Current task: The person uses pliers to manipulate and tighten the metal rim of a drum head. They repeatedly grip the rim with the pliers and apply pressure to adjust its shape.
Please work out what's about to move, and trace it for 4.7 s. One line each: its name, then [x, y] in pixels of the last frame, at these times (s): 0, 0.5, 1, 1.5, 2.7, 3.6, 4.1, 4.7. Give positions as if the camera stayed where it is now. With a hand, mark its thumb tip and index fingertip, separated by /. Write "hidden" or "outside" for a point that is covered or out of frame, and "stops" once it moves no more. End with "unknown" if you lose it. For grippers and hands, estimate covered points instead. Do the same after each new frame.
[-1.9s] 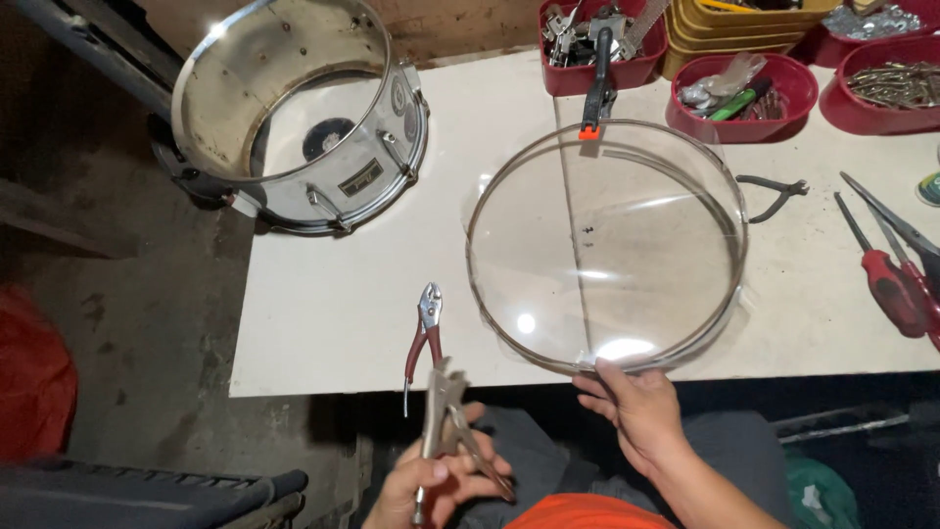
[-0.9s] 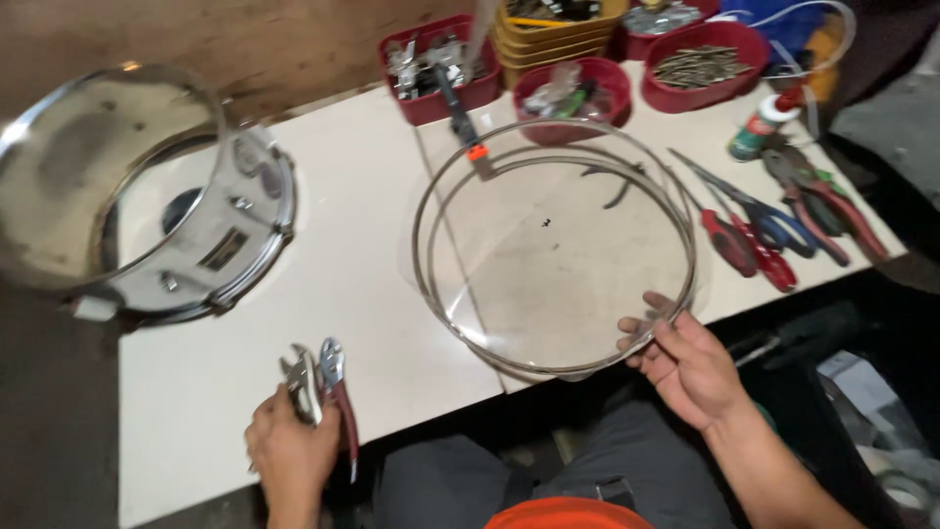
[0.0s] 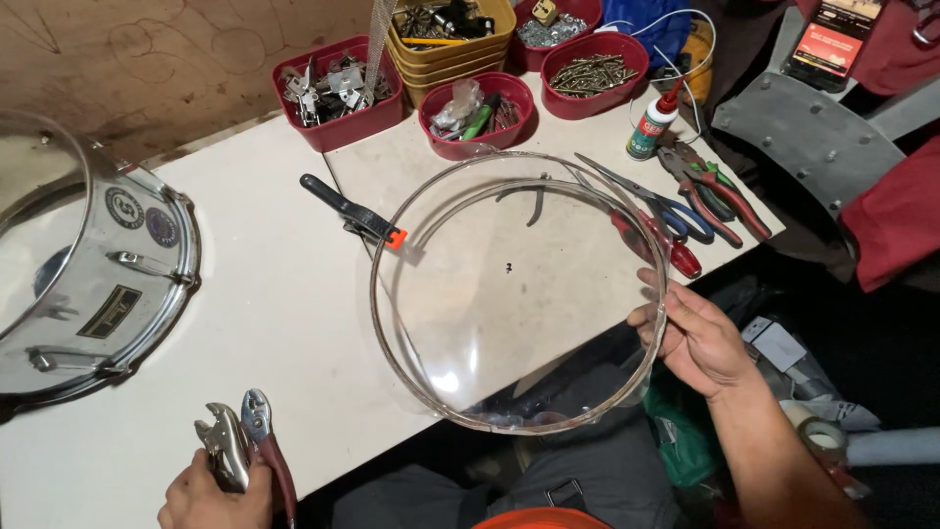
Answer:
clear drum head with metal rim and attached spring clamp: [519, 291] [490, 266] [479, 256] [478, 255] [478, 268] [464, 260] stops
silver locking pliers: [226, 448] [228, 445] [229, 453] [234, 457] [207, 475] [451, 482] [469, 458] [476, 453]
left hand: [260, 461]/[199, 446] [260, 453]/[207, 442] [293, 459]/[221, 443] [296, 492]/[208, 451] [250, 503]/[189, 490] outside/[460, 449] outside/[479, 438] [488, 518]/[493, 454]
right hand: [666, 297]/[639, 275] [605, 287]/[598, 278] [618, 293]/[623, 291] [547, 347]/[546, 368] [527, 397]/[532, 375] [478, 380]/[500, 372] [476, 369]/[493, 374] [478, 367]/[494, 372]

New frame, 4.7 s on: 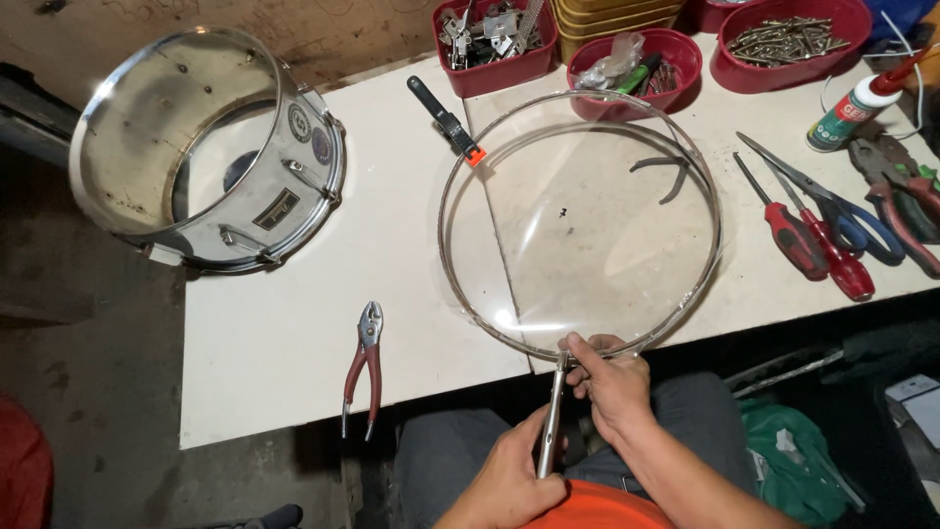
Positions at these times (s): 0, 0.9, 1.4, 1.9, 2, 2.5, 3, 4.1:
clear drum head with metal rim and attached spring clamp: [580, 228] [572, 227] [569, 227] [567, 222] [566, 224] [568, 230] [569, 232] [565, 244]
silver locking pliers: [554, 416] [548, 413] [543, 409] [535, 392] [537, 390] [550, 397] [554, 401] [550, 416]
red-handled slip-joint pliers: [366, 354] [366, 354] [366, 354] [366, 354] [366, 354] [369, 351] [431, 406] [499, 405]
left hand: [553, 478]/[571, 422] [554, 467]/[564, 442] [552, 455]/[555, 441] [540, 424]/[524, 440] [545, 415]/[525, 443] [389, 366]/[353, 350] [423, 411]/[428, 400] [497, 432]/[517, 417]
right hand: [572, 337]/[586, 346] [578, 357]/[569, 359] [555, 509]/[546, 486] [530, 486]/[501, 486] [532, 491]/[502, 489] [539, 487]/[541, 497] [526, 489]/[552, 505] [522, 506]/[529, 518]

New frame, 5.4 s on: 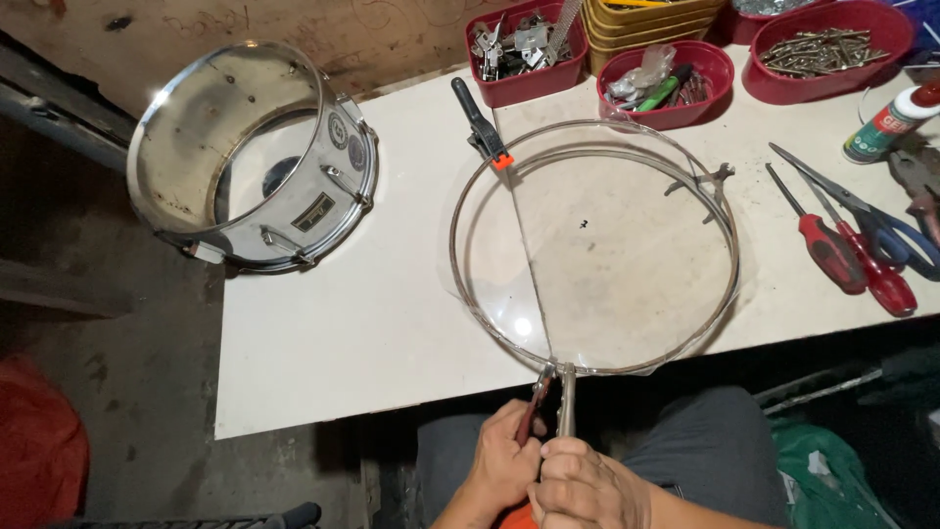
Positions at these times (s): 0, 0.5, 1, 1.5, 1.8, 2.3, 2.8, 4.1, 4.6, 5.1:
clear drum head with metal rim and attached spring clamp: [593, 245] [594, 243] [596, 242] [595, 248] [595, 248] [597, 246] [596, 246] [592, 247] [581, 247] [573, 245]
silver locking pliers: [567, 410] [563, 404] [563, 402] [568, 411] [569, 411] [563, 408] [563, 406] [547, 407] [522, 414] [499, 414]
red-handled slip-joint pliers: [533, 407] [526, 410] [534, 409] [507, 403] [510, 401] [509, 403] [516, 407] [431, 345] stops
left hand: [528, 440]/[538, 438] [519, 454]/[537, 437] [525, 453]/[519, 462] [498, 443]/[517, 421] [500, 439]/[508, 440] [492, 455]/[507, 444] [497, 458]/[516, 450] [431, 385]/[421, 357] [516, 454]/[512, 467] [489, 477]/[504, 454]
right hand: [532, 496]/[539, 503] [528, 488]/[549, 509] [535, 494]/[543, 504] [535, 489]/[557, 509] [536, 489]/[553, 510] [533, 496]/[544, 509] [533, 495]/[538, 505] [520, 500]/[512, 499] [504, 517]/[488, 490] [568, 383]/[566, 376]

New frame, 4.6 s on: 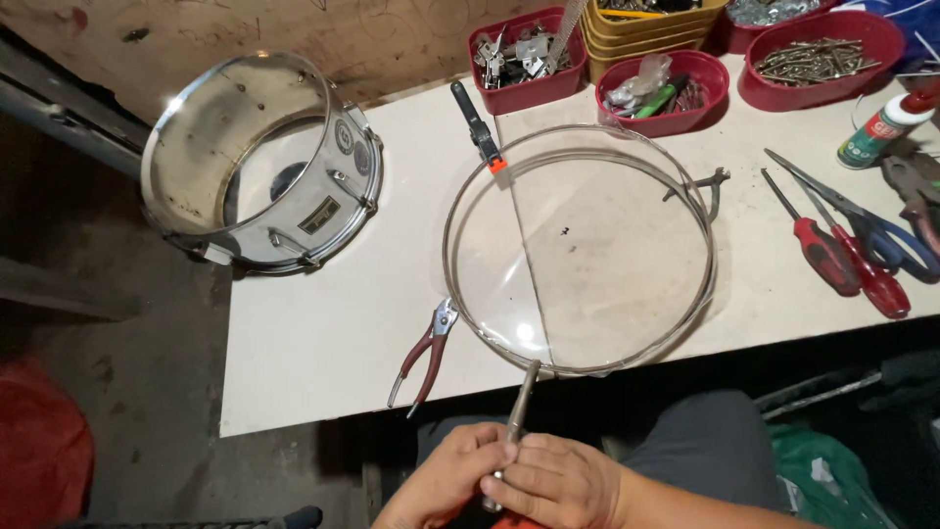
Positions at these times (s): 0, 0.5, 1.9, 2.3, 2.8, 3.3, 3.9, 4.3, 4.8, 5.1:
silver locking pliers: [520, 411] [498, 413] [523, 429] [541, 424] [544, 420] [539, 418] [545, 406] [557, 402] [561, 398] [568, 402]
red-handled slip-joint pliers: [432, 344] [432, 344] [432, 344] [432, 344] [432, 344] [432, 344] [432, 344] [435, 342] [436, 365] [500, 406]
left hand: [515, 451]/[511, 464] [488, 474]/[503, 452] [530, 494]/[543, 436] [541, 489]/[562, 440] [544, 478]/[552, 471] [545, 468]/[533, 470] [552, 436]/[529, 462] [456, 371]/[411, 335] [447, 402]/[441, 410] [501, 450]/[521, 425]
right hand: [501, 511]/[486, 484] [567, 383]/[565, 378] [558, 352]/[563, 370] [556, 350]/[562, 370] [558, 351]/[559, 372] [580, 368]/[576, 401] [532, 517]/[502, 507] [540, 503]/[540, 509] [536, 492]/[547, 502] [539, 492]/[552, 502]

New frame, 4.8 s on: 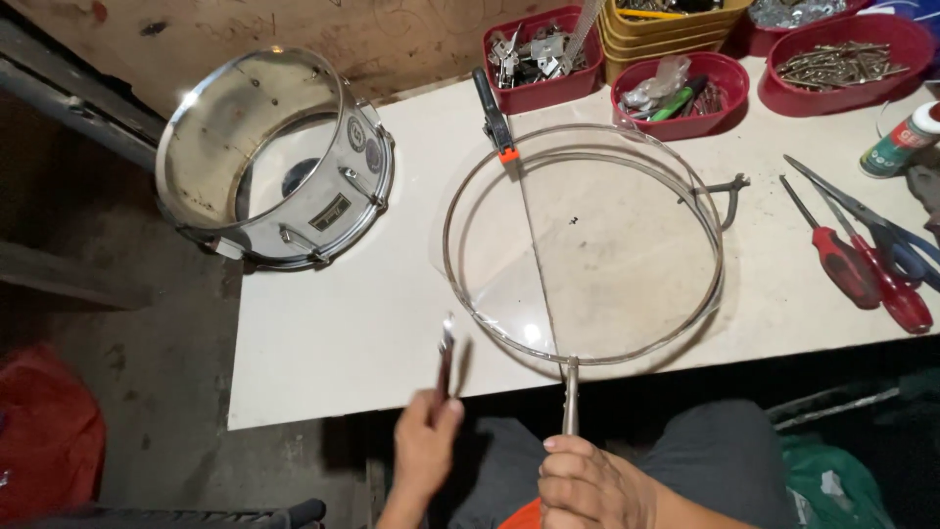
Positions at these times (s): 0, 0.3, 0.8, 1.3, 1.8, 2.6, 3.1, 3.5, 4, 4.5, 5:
red-handled slip-joint pliers: [444, 367] [507, 410] [518, 401] [514, 402] [509, 404] [510, 405] [523, 404] [520, 405] [531, 405] [520, 404] [505, 401]
left hand: [453, 405]/[447, 412] [507, 455]/[528, 430] [513, 435]/[539, 411] [509, 439]/[523, 438] [503, 451]/[526, 428] [502, 454]/[524, 437] [526, 439]/[540, 440] [506, 454]/[528, 439] [531, 444]/[522, 457] [506, 460]/[529, 449] [500, 448]/[506, 454]
right hand: [542, 501]/[553, 511] [545, 500]/[559, 511] [554, 504]/[550, 509] [546, 512]/[543, 504] [537, 494]/[548, 509] [535, 500]/[534, 506] stops

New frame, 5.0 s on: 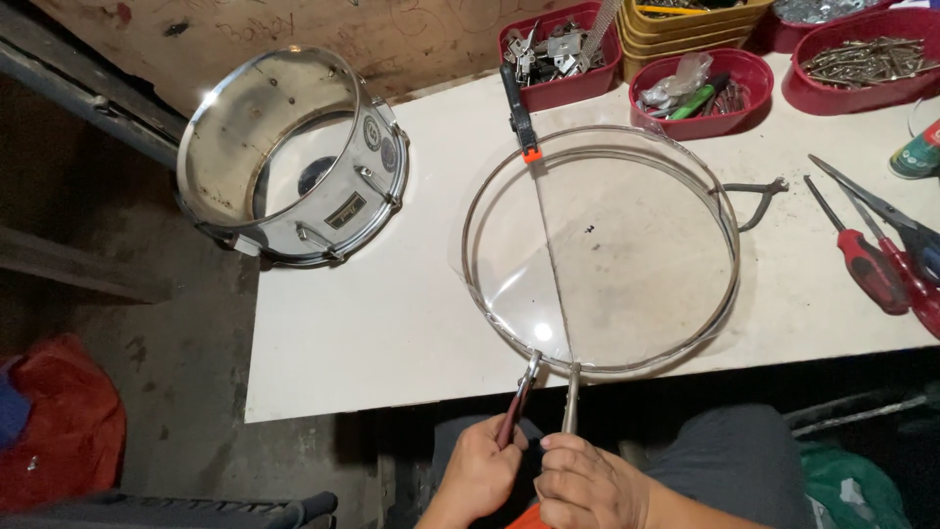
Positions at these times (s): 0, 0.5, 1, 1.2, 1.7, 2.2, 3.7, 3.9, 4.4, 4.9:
clear drum head with metal rim and attached spring clamp: [601, 247] [602, 247] [600, 248] [599, 249] [583, 250] [589, 261] [619, 250] [618, 250] [619, 252] [618, 258]
silver locking pliers: [570, 407] [571, 406] [560, 410] [555, 418] [522, 421] [509, 432] [563, 429] [570, 427] [574, 427] [584, 429]
red-handled slip-joint pliers: [519, 400] [508, 394] [447, 364] [451, 337] stops
left hand: [513, 446]/[519, 453] [507, 436]/[503, 447] [444, 407]/[440, 384] [459, 382]/[444, 354] [515, 459]/[510, 469] [499, 496]/[505, 486] [561, 500]/[569, 479] [570, 489]/[568, 482] [574, 487]/[569, 484] [596, 470]/[588, 473]
right hand: [548, 500]/[551, 505] [551, 501]/[549, 505] [529, 484]/[531, 498] [536, 492]/[520, 494] [520, 516]/[508, 500] [565, 394]/[570, 401] [589, 361]/[612, 381] [590, 359]/[608, 377] [590, 359]/[613, 378] outside/[589, 515]

